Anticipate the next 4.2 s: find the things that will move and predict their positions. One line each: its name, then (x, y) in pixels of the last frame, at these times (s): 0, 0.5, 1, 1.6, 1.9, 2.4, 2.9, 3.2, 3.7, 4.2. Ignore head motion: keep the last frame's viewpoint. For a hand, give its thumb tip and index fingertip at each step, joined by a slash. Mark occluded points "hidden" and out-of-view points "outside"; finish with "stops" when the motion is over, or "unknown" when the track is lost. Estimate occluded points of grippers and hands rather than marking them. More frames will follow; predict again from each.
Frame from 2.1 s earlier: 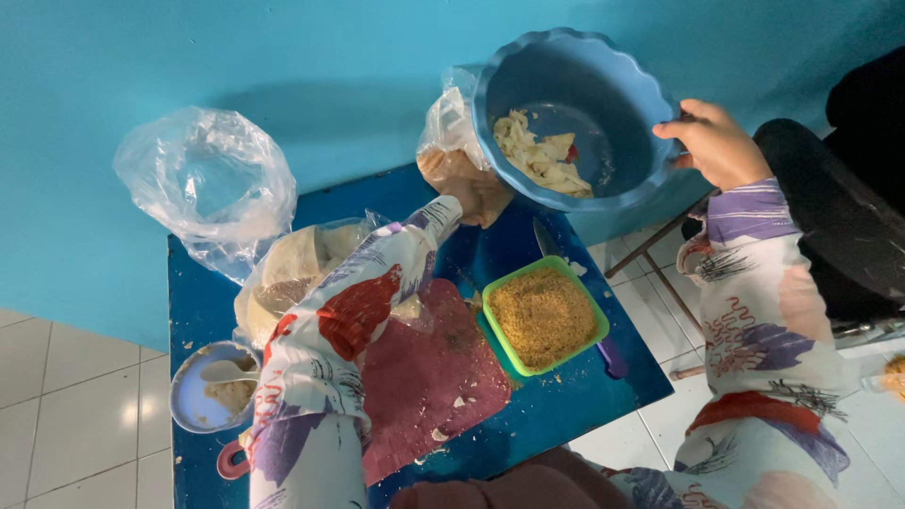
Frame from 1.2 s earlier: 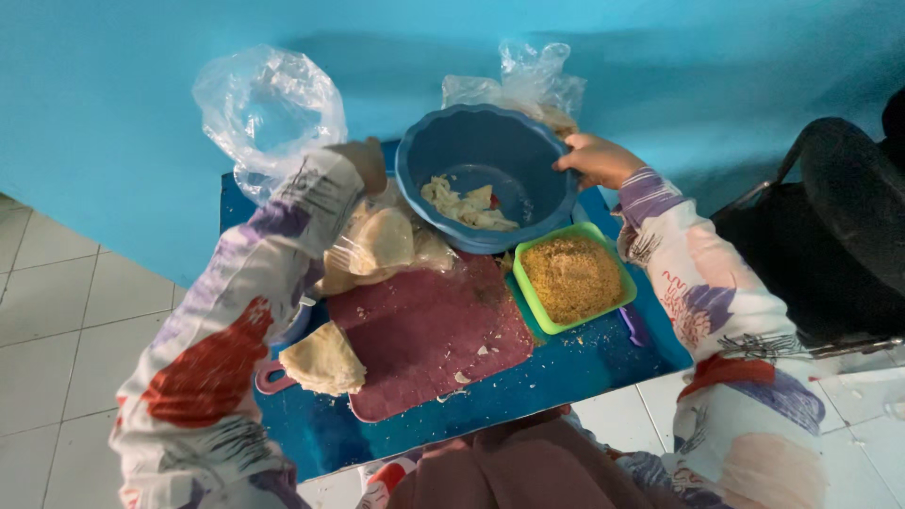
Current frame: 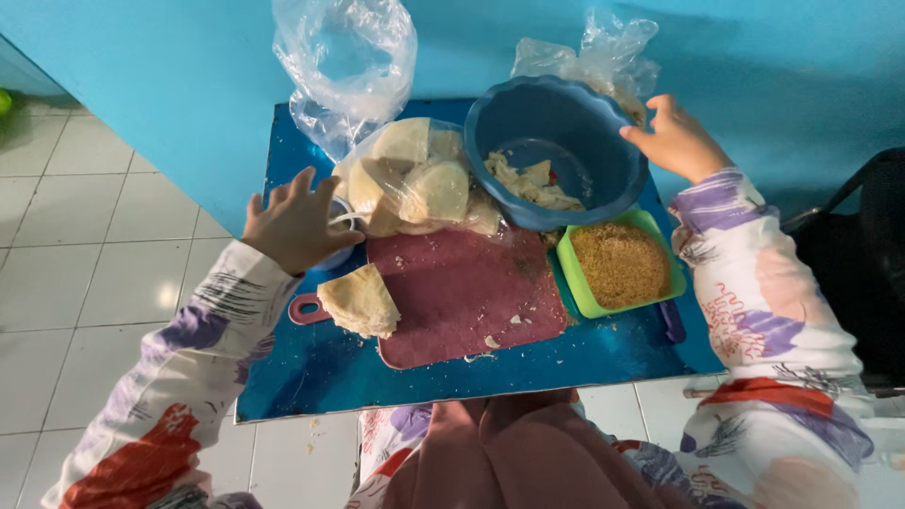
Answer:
small blue cup of paste: (337, 238) (318, 229) (316, 241) stops
white plastic spoon: (342, 218) (326, 219) (327, 230) stops
thin triangular pastry wrapper: hidden hidden hidden hidden hidden hidden hidden hidden (354, 300) (308, 293)
left hand: (358, 246)/(330, 177) (347, 258)/(287, 183) (448, 328)/(444, 302) (468, 374)/(457, 326) (446, 339)/(455, 313) (478, 306)/(474, 298) (383, 319)/(377, 296) (376, 311)/(376, 298) (379, 304)/(373, 301) (300, 252)/(293, 255)
right hand: (617, 130)/(647, 101) (568, 236)/(569, 192) (512, 316)/(498, 295) (525, 323)/(509, 288) (531, 315)/(511, 284) (495, 295)/(494, 282) (469, 319)/(456, 305) (428, 338)/(402, 309) (422, 328)/(396, 300) (419, 327)/(387, 302)

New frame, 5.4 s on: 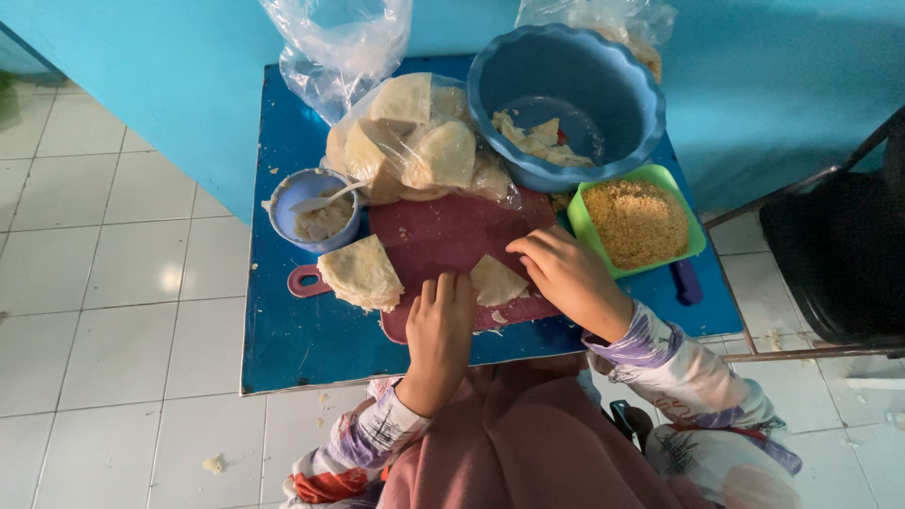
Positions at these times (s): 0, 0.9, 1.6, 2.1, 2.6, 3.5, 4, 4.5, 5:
small blue cup of paste: (314, 209) (336, 194) (447, 258) (447, 256) (458, 260) (452, 255) (465, 266) (363, 212) (398, 222)
white plastic spoon: (325, 198) (344, 180) (467, 254) (473, 276) (478, 295) (464, 261) (488, 256) (510, 251) (507, 241)
left hand: (467, 297)/(463, 285) (381, 231)/(293, 175) (466, 288)/(435, 250) (463, 294)/(455, 273) (460, 298)/(469, 279) (468, 294)/(417, 224) (472, 301)/(460, 240) (404, 253)/(291, 193) (427, 262)/(344, 197)
right hand: (523, 263)/(511, 249) (443, 252)/(416, 230) (489, 283)/(449, 252) (490, 300)/(471, 285) (486, 300)/(469, 301) (496, 272)/(473, 256) (490, 293)/(464, 289) (542, 263)/(524, 247) (533, 254)/(509, 252)

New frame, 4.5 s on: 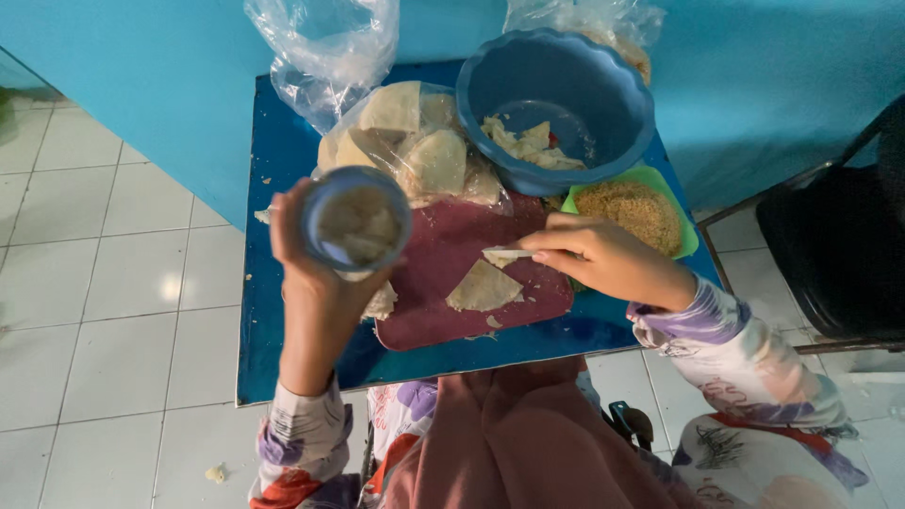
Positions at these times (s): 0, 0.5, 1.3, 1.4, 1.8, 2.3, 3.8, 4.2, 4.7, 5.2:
small blue cup of paste: (355, 221) (390, 230) (448, 239) (438, 240) (270, 195) (284, 206) stops
white plastic spoon: (505, 254) (500, 245) (467, 260) (476, 256) (512, 248) (496, 256) (533, 244) stops
left hand: (399, 260)/(283, 203) (423, 268)/(336, 205) (463, 279)/(431, 224) (460, 277)/(411, 217) (333, 219)/(197, 176) (333, 228)/(224, 181) (459, 276)/(461, 262) (494, 267)/(505, 233) (455, 306)/(454, 275) (452, 315)/(439, 307)
right hand: (538, 266)/(519, 250) (528, 257)/(504, 256) (504, 259)/(475, 262) (511, 255)/(484, 260) (546, 256)/(503, 243) (532, 271)/(489, 251) (492, 322)/(482, 292) (420, 386)/(409, 380) (515, 295)/(522, 282) (618, 240)/(615, 234)

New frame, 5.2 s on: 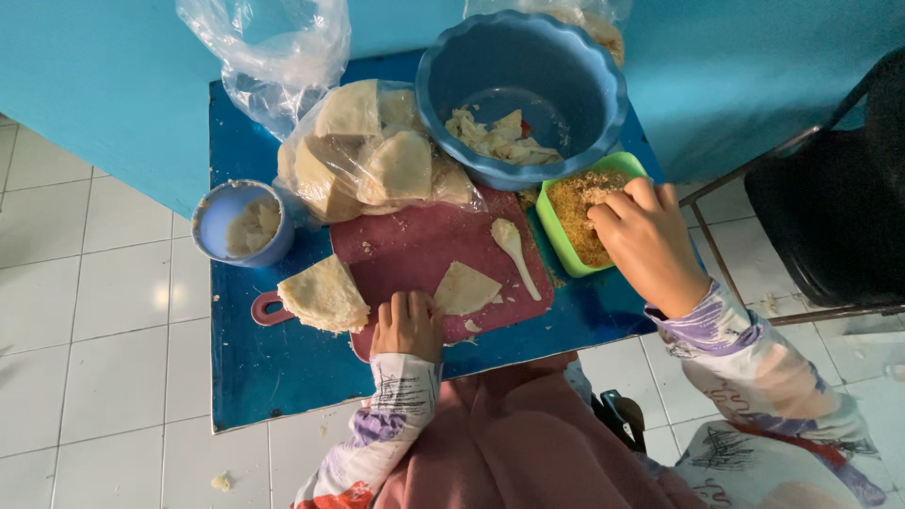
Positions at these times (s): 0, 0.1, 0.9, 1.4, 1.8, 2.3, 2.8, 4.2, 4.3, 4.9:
left hand: (440, 312)/(426, 306) (442, 309)/(429, 298) (466, 311)/(442, 279) (472, 306)/(445, 276) (464, 298)/(450, 278) (469, 303)/(468, 293) (475, 302)/(466, 290) (466, 296)/(461, 290) (468, 290)/(459, 288) (465, 289)/(468, 264)
right hand: (602, 226)/(599, 220) (600, 224)/(600, 220) (467, 306)/(458, 290) (485, 296)/(476, 282) (507, 287)/(510, 270) (506, 285)/(511, 275) (492, 301)/(487, 288) (485, 300)/(481, 280) stops

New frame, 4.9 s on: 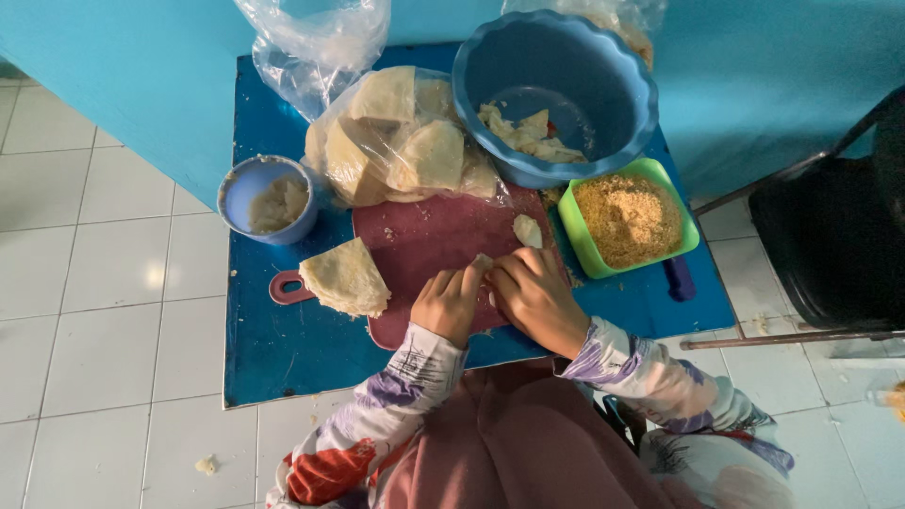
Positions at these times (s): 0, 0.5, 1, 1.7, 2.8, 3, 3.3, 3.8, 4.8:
white plastic spoon: (529, 233) (529, 233) (529, 233) (529, 233) (529, 233) (529, 233) (529, 233) (529, 233) (505, 252)
thin triangular pastry wrapper: (482, 267) (481, 265) (482, 263) hidden hidden (474, 223) stops
thin triangular pastry wrapper: hidden hidden hidden hidden hidden hidden (348, 265) (268, 253) (477, 278)
left hand: (473, 286)/(478, 261) (474, 279)/(477, 261) (469, 281)/(472, 268) (465, 274)/(466, 241) (359, 269)/(359, 266) (370, 280)/(366, 271) (372, 280)/(368, 271) (268, 247)/(259, 242) (484, 308)/(478, 285)
right hand: (496, 295)/(489, 270) (497, 290)/(490, 265) (499, 287)/(493, 262) (497, 286)/(483, 255) (444, 265)/(436, 252) (423, 292)/(402, 270) (419, 297)/(388, 272) (424, 292)/(391, 271) (533, 273)/(491, 251)

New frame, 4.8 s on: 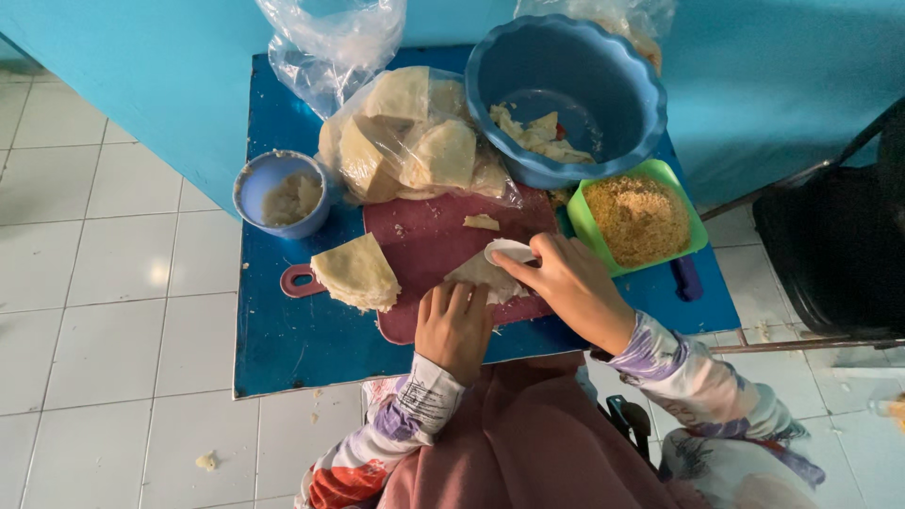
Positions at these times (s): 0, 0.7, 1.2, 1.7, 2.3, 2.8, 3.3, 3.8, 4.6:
white plastic spoon: (512, 252) (519, 236) (537, 239) (543, 252) stops
left hand: (489, 308)/(483, 285) (489, 308)/(484, 286) (487, 309)/(483, 286) (460, 288)/(448, 282) (457, 287)/(452, 283) (470, 304)/(450, 277) (480, 301)/(449, 274) (467, 292)/(455, 271) (476, 298)/(468, 282)
right hand: (539, 274)/(497, 251) (556, 264)/(524, 225) (552, 258)/(548, 228) (605, 237)/(621, 226) (618, 227)/(620, 227) (505, 274)/(503, 265) (484, 299)/(478, 286) (481, 296)/(485, 287) (493, 293)/(497, 275)

